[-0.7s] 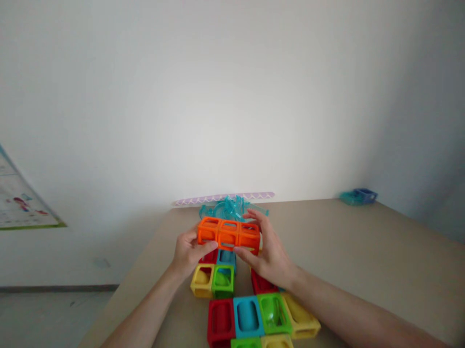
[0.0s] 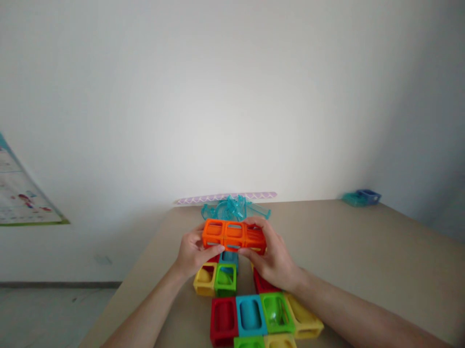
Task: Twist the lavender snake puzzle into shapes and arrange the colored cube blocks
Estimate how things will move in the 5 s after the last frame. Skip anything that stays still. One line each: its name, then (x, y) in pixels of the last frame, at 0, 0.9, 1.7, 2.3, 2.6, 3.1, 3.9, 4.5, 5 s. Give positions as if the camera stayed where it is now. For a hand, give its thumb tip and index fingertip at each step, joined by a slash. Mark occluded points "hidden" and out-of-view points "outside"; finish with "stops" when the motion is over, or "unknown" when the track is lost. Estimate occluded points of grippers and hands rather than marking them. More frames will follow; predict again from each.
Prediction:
orange three-cube bar: (234, 236) (317, 233) (327, 244) stops
red cube block: (214, 258) (213, 257) (226, 256) (224, 251) (219, 250) (220, 249) (220, 252) (220, 252) (221, 258)
red cube block: (264, 283) (264, 283) (268, 280) (263, 276) (259, 274) (259, 275) (259, 275) (259, 275) (262, 283)
red cube block: (224, 320) (224, 320) (223, 312) (217, 305) (214, 304) (214, 306) (214, 306) (214, 306) (214, 316)
blue cube block: (229, 258) (229, 255) (245, 255) (242, 253) (238, 252) (237, 252) (237, 252) (237, 252) (239, 258)
blue cube block: hidden (288, 276) (288, 279) (281, 275) (277, 273) (278, 274) (280, 276) (280, 276) (284, 282)
blue cube block: (251, 315) (251, 315) (248, 310) (242, 303) (237, 302) (238, 304) (238, 304) (238, 304) (240, 314)
yellow cube block: (206, 278) (205, 279) (225, 277) (222, 273) (217, 271) (217, 273) (217, 273) (217, 273) (218, 280)
green cube block: (226, 279) (226, 280) (247, 277) (242, 273) (237, 272) (237, 272) (237, 272) (237, 272) (240, 281)
green cube block: (278, 313) (278, 313) (276, 312) (268, 306) (263, 303) (264, 304) (264, 304) (264, 304) (267, 316)
yellow cube block: (304, 317) (304, 317) (305, 318) (296, 313) (291, 310) (290, 310) (290, 310) (290, 310) (297, 320)
green cube block: (249, 342) (249, 342) outside outside (232, 347) outside outside outside outside
yellow cube block: (280, 341) (280, 341) outside outside outside outside outside outside outside
left hand: (223, 246)/(224, 239) (220, 243)/(225, 244) (228, 239)/(236, 241) (234, 245)/(239, 244) (228, 246)/(233, 244) (228, 247)/(234, 243) (224, 238)/(231, 240) (219, 237)/(220, 249) (226, 251)/(221, 260)
right hand: (243, 247)/(246, 225) (320, 235)/(320, 220) (295, 290)/(273, 268) (286, 275)/(268, 253) (278, 269)/(264, 250) (279, 321)/(257, 290) (282, 291)/(267, 282) (277, 252)/(273, 246) (277, 254)/(274, 255)

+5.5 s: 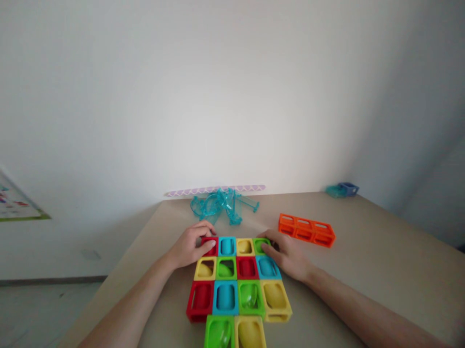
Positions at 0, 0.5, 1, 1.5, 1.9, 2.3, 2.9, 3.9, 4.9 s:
red cube block: (209, 246) (210, 246) (223, 255) (227, 253) (227, 256) (228, 261) (223, 259) (222, 254) (232, 262)
red cube block: (247, 269) (248, 270) (248, 270) (248, 270) (248, 270) (248, 270) (248, 270) (251, 264) (245, 246)
blue cube block: (227, 246) (213, 250) stops
yellow cube block: (245, 246) (245, 248) (246, 249) (246, 249) (246, 249) (246, 249) (240, 249) (232, 249) (232, 249)
left hand: (214, 241)/(208, 248) (220, 239)/(214, 250) (221, 243)/(223, 252) (227, 246)/(226, 249) (226, 249)/(227, 251) (228, 251)/(230, 253) (224, 250)/(227, 253) (226, 268)/(224, 248) (239, 274)/(239, 236)
right hand: (263, 244)/(256, 241) (255, 282)/(232, 253) (255, 262)/(243, 239) (255, 268)/(242, 242) (256, 262)/(243, 235) (258, 261)/(243, 238) (258, 263)/(245, 256) (254, 282)/(262, 271) (257, 263)/(249, 234)

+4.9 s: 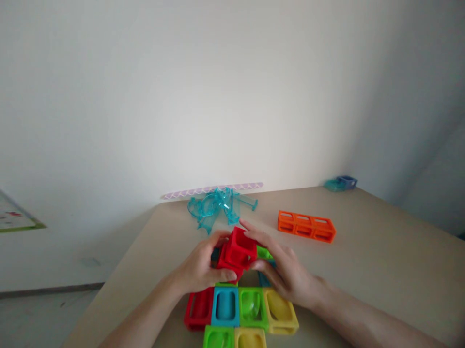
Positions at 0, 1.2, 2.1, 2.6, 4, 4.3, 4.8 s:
red cube block: (230, 265) (202, 230) (202, 236) (193, 228) (200, 238) (205, 242) (205, 245)
red cube block: (242, 247) (189, 216) (192, 219) (182, 214) (193, 220) (199, 221) (196, 223)
left hand: (237, 276)/(236, 237) (193, 220)/(204, 222) (191, 223)/(202, 224) (182, 218)/(193, 217) (192, 224)/(202, 229) (199, 228)/(205, 226) (197, 233)/(203, 225)
right hand: (255, 264)/(245, 235) (259, 249)/(250, 242) (258, 241)/(262, 250) (258, 240)/(265, 251) (256, 236)/(260, 246) (261, 231)/(268, 247) (260, 234)/(262, 246)

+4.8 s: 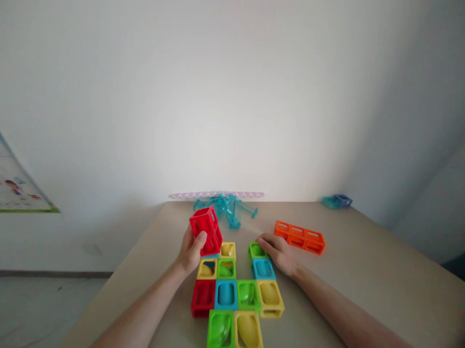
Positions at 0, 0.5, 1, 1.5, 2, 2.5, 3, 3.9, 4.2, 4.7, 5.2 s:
orange three-cube bar: (299, 238) (299, 238) (299, 238) (299, 238) (299, 238) (299, 238) (299, 238) (299, 238) (299, 238) (318, 235) (323, 235)
red cube block: (210, 242) (212, 243) (214, 245) (211, 236) (216, 239) (211, 236) (214, 241) (308, 269) (321, 267) stops
red cube block: (204, 221) (209, 223) (211, 225) (223, 225) (232, 234) (229, 233) (233, 238) (329, 272) (344, 272) stops
red cube block: (203, 298) (203, 298) (192, 298) (245, 225) (250, 232) (248, 232) (251, 239) (353, 275) (357, 276) (366, 276) (366, 276)
left hand: (205, 231)/(209, 225) (211, 230)/(215, 224) (221, 236)/(220, 227) (223, 238)/(224, 220) (227, 248)/(228, 224) (224, 249)/(223, 224) (226, 252)/(225, 232) (218, 236)/(216, 218) (214, 232)/(215, 221) (210, 229)/(209, 222) (209, 228)/(209, 221)
right hand: (257, 238)/(258, 249) (202, 308)/(210, 291) (194, 307)/(198, 301) (261, 221)/(254, 224) (260, 222)/(252, 226) (249, 243)/(251, 222) (245, 253)/(244, 229) (342, 275)/(330, 258) (323, 263)/(315, 236) (323, 246)/(315, 231) (322, 256)/(316, 235)

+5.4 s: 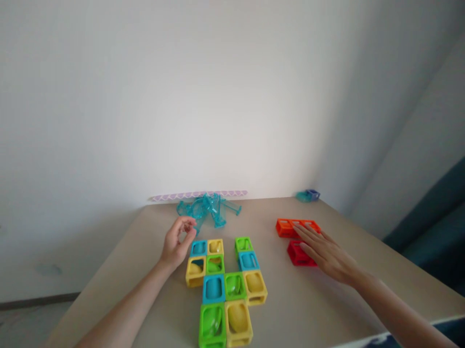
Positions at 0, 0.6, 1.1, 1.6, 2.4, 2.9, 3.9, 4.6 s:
blue cube block: (198, 248) (198, 248) (202, 248) (201, 245) (211, 247) (211, 240) (220, 255) (216, 251)
blue cube block: (248, 261) (248, 261) (248, 261) (246, 265) (246, 264) (245, 266) (242, 262) (238, 232)
yellow cube block: (215, 247) (215, 247) (215, 247) (217, 244) (227, 247) stops
yellow cube block: (195, 271) (195, 271) (195, 271) (199, 266) (208, 265) (204, 270) stops
green cube block: (215, 264) (215, 264) (215, 264) (218, 262) (227, 264) (222, 266) stops
green cube block: (235, 285) (235, 285) (235, 285) (229, 289) (224, 288) stops
yellow cube block: (255, 286) (255, 286) (255, 286) (250, 291) (245, 287) stops
green cube block: (212, 325) (212, 325) (212, 325) (202, 325) stops
yellow cube block: (238, 322) (238, 322) (238, 322) (229, 323) (226, 320) stops
left hand: (194, 229)/(194, 223) (207, 237)/(212, 241) (206, 232)/(203, 247) (211, 241)/(212, 245) (215, 243)/(211, 248) (214, 243)/(209, 242) (217, 251)/(219, 247) (221, 262)/(215, 228)
right hand: (302, 245)/(293, 228) (233, 248)/(228, 250) (234, 243)/(228, 238) (235, 244)/(229, 243) (234, 246)/(225, 238) (232, 248)/(224, 237) (246, 261)/(234, 239) (241, 232)/(240, 223)

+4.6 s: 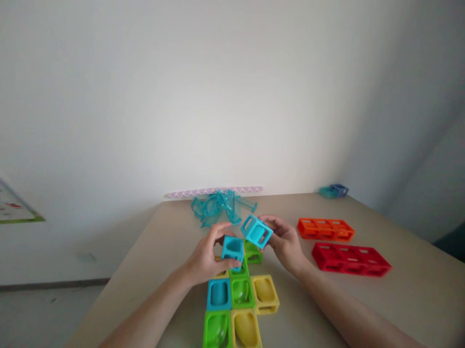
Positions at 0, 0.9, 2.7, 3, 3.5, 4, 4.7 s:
blue cube block: (233, 251) (230, 251) (224, 241) (226, 245) (230, 250) stops
blue cube block: (256, 232) (244, 237) (232, 225) (232, 226) (236, 233) (241, 237) (239, 238)
blue cube block: (219, 294) (219, 294) (215, 268) (250, 216) (247, 216) (251, 213) (252, 219)
left hand: (239, 263)/(231, 226) (228, 242)/(234, 238) (226, 233)/(229, 234) (228, 236)/(230, 234) (231, 240)/(234, 231) (233, 249)/(236, 234) (232, 246)/(234, 234)
right hand: (260, 232)/(258, 221) (249, 250)/(243, 226) (230, 288)/(221, 281) (264, 217)/(266, 214) (250, 226)/(252, 209) (264, 208)/(247, 217) (267, 211)/(260, 228)

